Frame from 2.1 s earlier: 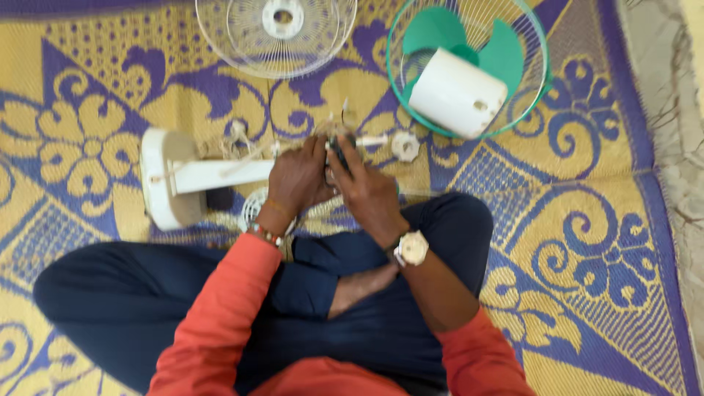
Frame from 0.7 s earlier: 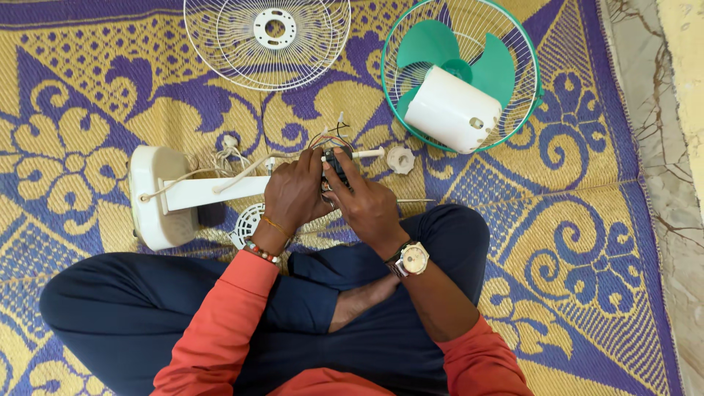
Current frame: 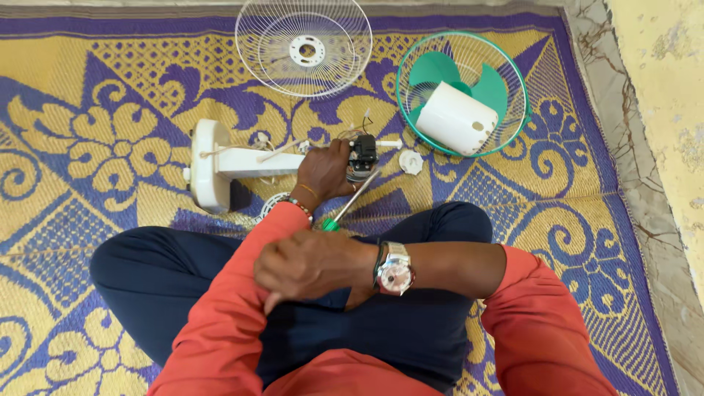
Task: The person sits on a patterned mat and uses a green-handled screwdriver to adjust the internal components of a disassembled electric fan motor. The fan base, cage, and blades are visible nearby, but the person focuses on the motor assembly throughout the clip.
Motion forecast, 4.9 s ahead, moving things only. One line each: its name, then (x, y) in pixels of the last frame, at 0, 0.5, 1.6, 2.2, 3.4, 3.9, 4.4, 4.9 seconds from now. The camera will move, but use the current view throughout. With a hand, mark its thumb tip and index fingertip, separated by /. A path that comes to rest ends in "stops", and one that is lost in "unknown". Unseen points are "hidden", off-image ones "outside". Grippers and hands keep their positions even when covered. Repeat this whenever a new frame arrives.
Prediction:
green-handled screwdriver: (334, 220) (296, 257) (278, 299) (279, 253) (257, 272) (259, 297) (336, 227) (411, 159)
right hand: (270, 290)/(275, 260) (247, 341)/(254, 329) (255, 392)/(258, 377) (248, 329)/(249, 319) (213, 365)/(214, 347) (231, 391)/(231, 377) (331, 248)/(322, 230) (460, 125)/(448, 161)

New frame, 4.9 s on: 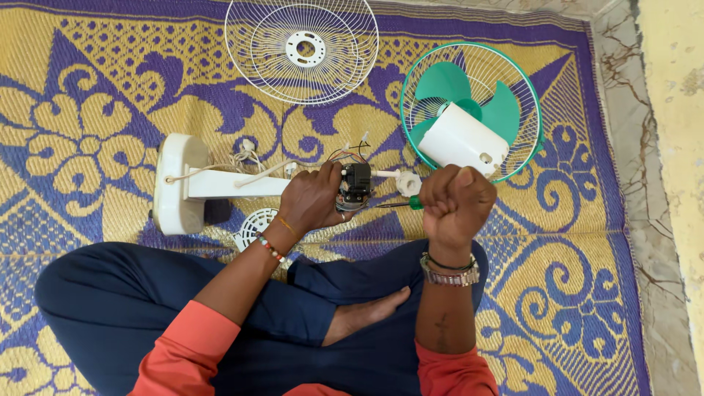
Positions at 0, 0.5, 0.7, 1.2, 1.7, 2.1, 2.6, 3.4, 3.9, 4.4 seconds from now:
green-handled screwdriver: (410, 202) (401, 199) (399, 200) (397, 202) (397, 201) (396, 201) (389, 201) (395, 200) (403, 211) (403, 217)
right hand: (473, 174)/(454, 208) (443, 188)/(432, 213) (437, 191)/(429, 214) (434, 190)/(427, 215) (431, 186)/(423, 212) (429, 187)/(423, 213) (404, 194)/(381, 207) (452, 166)/(426, 202) (488, 187)/(447, 207) (474, 203)/(444, 239)

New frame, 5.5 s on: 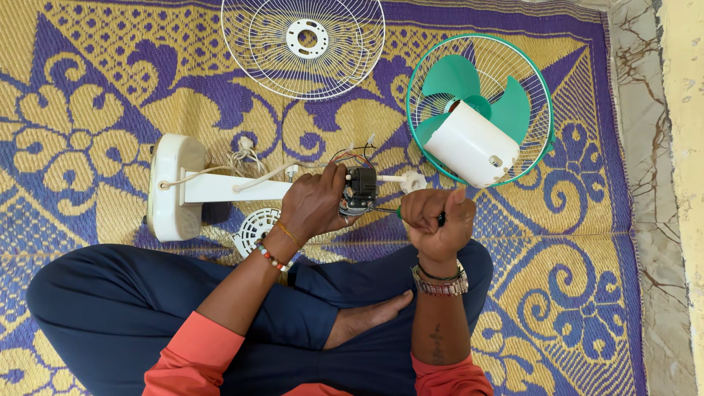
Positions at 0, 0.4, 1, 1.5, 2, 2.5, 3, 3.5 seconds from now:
right hand: (466, 193)/(436, 229) (440, 190)/(415, 220) (443, 196)/(408, 204) (469, 176)/(443, 214) (432, 189)/(424, 224) (460, 196)/(443, 232) (434, 196)/(426, 230) (434, 193)/(418, 227)

